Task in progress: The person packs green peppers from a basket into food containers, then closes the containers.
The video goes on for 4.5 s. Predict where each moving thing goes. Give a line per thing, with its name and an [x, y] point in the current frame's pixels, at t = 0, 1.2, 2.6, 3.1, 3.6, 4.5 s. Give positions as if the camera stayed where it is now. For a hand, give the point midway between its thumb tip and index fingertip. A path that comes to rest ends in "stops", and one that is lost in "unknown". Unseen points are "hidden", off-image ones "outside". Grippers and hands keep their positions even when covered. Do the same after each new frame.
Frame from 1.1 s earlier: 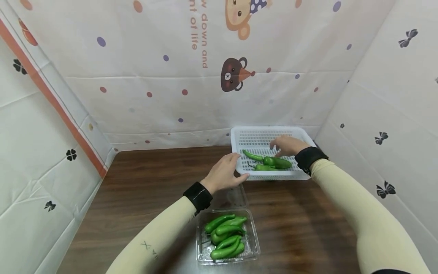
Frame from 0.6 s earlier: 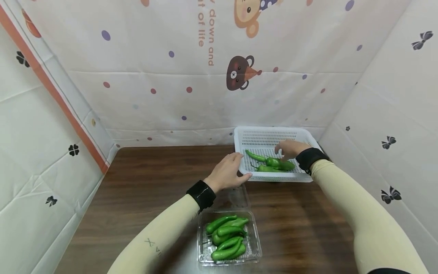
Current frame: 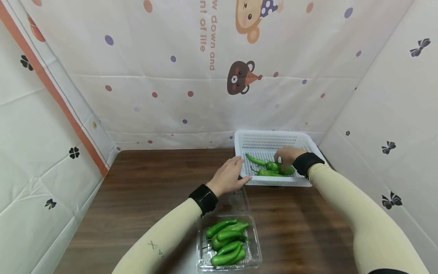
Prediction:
large thick green pepper: [280, 167] [279, 168] [280, 164] [279, 159] [278, 156] [274, 159]
right hand: [282, 167] [281, 169] [283, 166] [282, 161] [281, 158] [277, 161]

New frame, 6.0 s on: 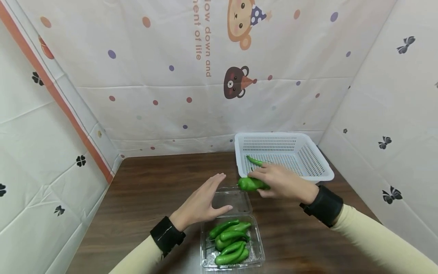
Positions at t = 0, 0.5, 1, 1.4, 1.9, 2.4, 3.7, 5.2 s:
large thick green pepper: [253, 184] [242, 199] [233, 216] [230, 226] [227, 236] [227, 243] [229, 245] [231, 247]
right hand: [255, 185] [244, 200] [236, 217] [233, 226] [228, 238] [228, 244] [230, 247] [256, 156]

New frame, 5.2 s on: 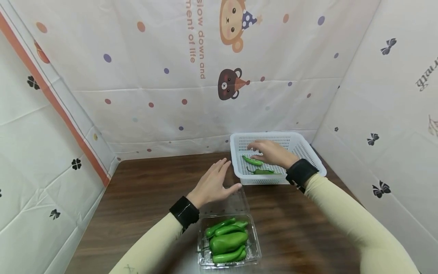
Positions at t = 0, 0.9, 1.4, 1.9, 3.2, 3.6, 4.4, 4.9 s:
thin curved green pepper: [252, 161] [252, 161] [252, 161] [252, 161] [248, 161] [250, 158] [250, 151] [247, 159]
right hand: [251, 155] [256, 157] [257, 158] [257, 163] [257, 166] [261, 163] [257, 157] [256, 165]

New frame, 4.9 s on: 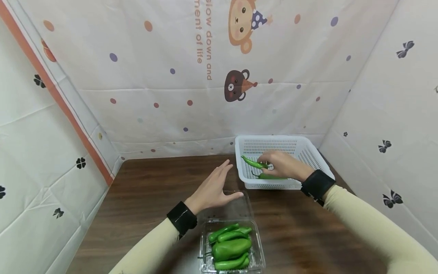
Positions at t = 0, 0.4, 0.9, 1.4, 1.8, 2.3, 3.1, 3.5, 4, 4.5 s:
thin curved green pepper: [254, 164] [249, 173] [242, 186] [235, 199] [229, 214] [226, 223] [224, 230] stops
left hand: [238, 180] [232, 186] [225, 200] [217, 213] [216, 223] [214, 232] unknown
right hand: [262, 168] [256, 177] [250, 191] [244, 204] [240, 219] [236, 229] [234, 235] [231, 233] [232, 232] [234, 236]

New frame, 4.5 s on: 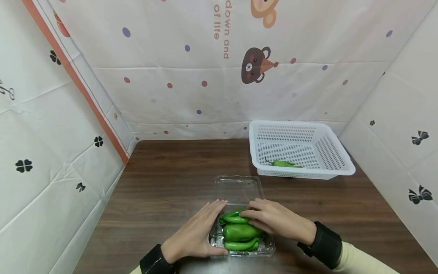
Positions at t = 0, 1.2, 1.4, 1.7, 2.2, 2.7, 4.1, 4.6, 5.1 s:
left hand: [229, 230] [245, 197] [254, 188] [258, 177] [263, 166] [262, 162] [261, 160] unknown
right hand: [247, 223] [261, 192] [267, 177] [275, 162] [281, 158] [286, 163] [287, 168] stops

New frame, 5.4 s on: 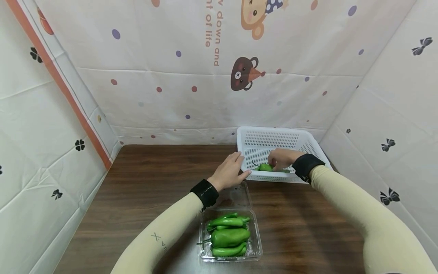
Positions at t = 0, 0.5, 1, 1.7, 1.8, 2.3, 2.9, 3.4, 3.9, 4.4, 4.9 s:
tapered green pepper with long stem: [269, 167] [271, 165] [272, 162] [270, 162] [269, 163] [265, 169] [257, 183] [254, 193] [249, 203] [241, 214] [236, 217]
right hand: [275, 171] [276, 168] [277, 165] [275, 166] [275, 167] [271, 174] [264, 188] [260, 198] [254, 207] [247, 217] [242, 222]

